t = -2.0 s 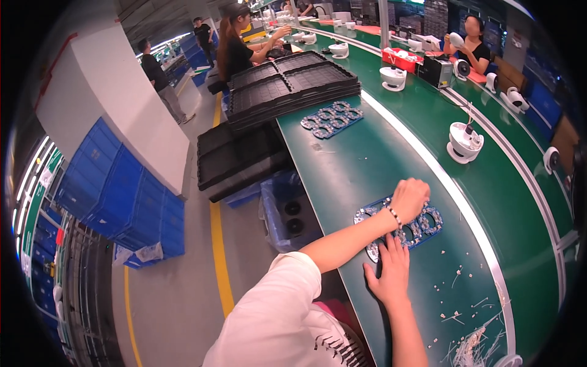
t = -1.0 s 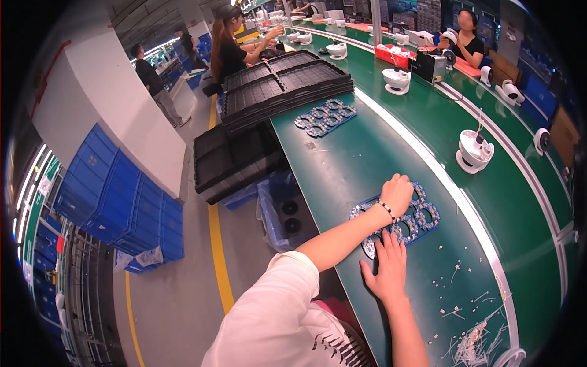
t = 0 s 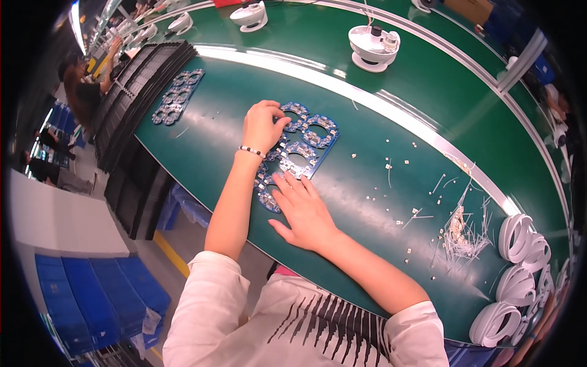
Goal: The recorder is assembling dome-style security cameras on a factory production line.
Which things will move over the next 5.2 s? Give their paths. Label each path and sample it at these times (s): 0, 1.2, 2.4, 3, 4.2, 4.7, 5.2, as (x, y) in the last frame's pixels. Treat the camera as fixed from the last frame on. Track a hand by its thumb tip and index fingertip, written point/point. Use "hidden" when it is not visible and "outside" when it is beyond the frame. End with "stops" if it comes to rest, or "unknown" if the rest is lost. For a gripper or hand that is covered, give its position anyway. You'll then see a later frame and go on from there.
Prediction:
left hand: (285, 119)/(282, 117) (278, 111)/(275, 108) (264, 114)/(265, 108) (277, 133)/(273, 129) (292, 124)/(309, 112) (262, 134)/(257, 131) (262, 126)/(260, 123)

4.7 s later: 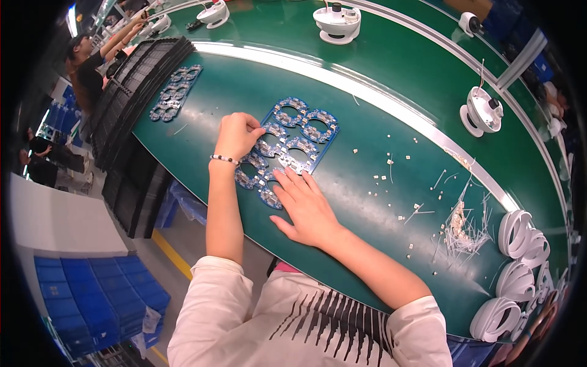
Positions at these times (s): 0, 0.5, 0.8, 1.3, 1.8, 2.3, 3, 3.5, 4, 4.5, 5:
left hand: (262, 131)/(257, 128) (263, 123)/(261, 120) (284, 128)/(283, 121) (287, 137)/(282, 137) (288, 138)/(282, 137) (298, 132)/(304, 121) (287, 144)/(288, 139) (304, 163)/(298, 159) (304, 156)/(300, 153) (327, 169)/(328, 162) (290, 159)/(287, 155)

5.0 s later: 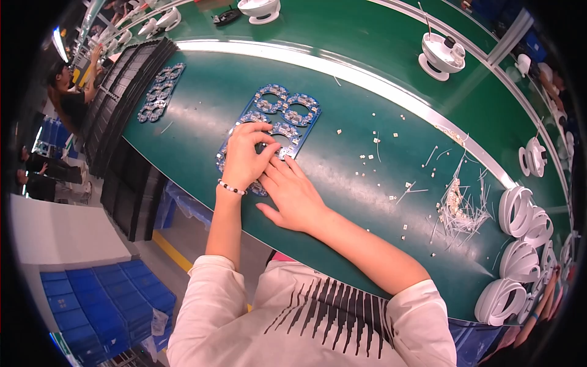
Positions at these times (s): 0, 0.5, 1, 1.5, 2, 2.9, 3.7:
left hand: (275, 146)/(271, 142) (284, 139)/(289, 131) (266, 135)/(262, 133) (258, 126)/(257, 119) (258, 126)/(253, 126) (261, 121)/(259, 105) (239, 119)/(236, 119)

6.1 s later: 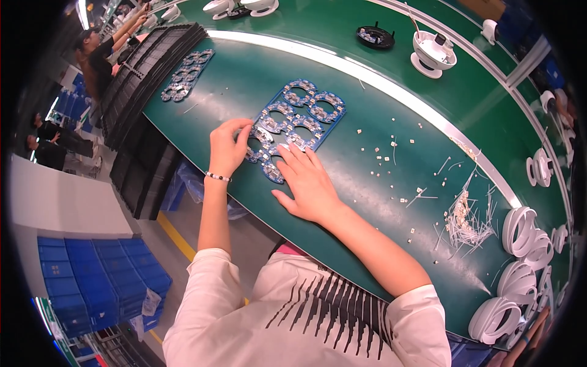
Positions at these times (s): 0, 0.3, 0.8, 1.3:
left hand: (251, 128)/(251, 124) (248, 126)/(253, 122) (254, 139)/(254, 134) (270, 153)/(269, 148)

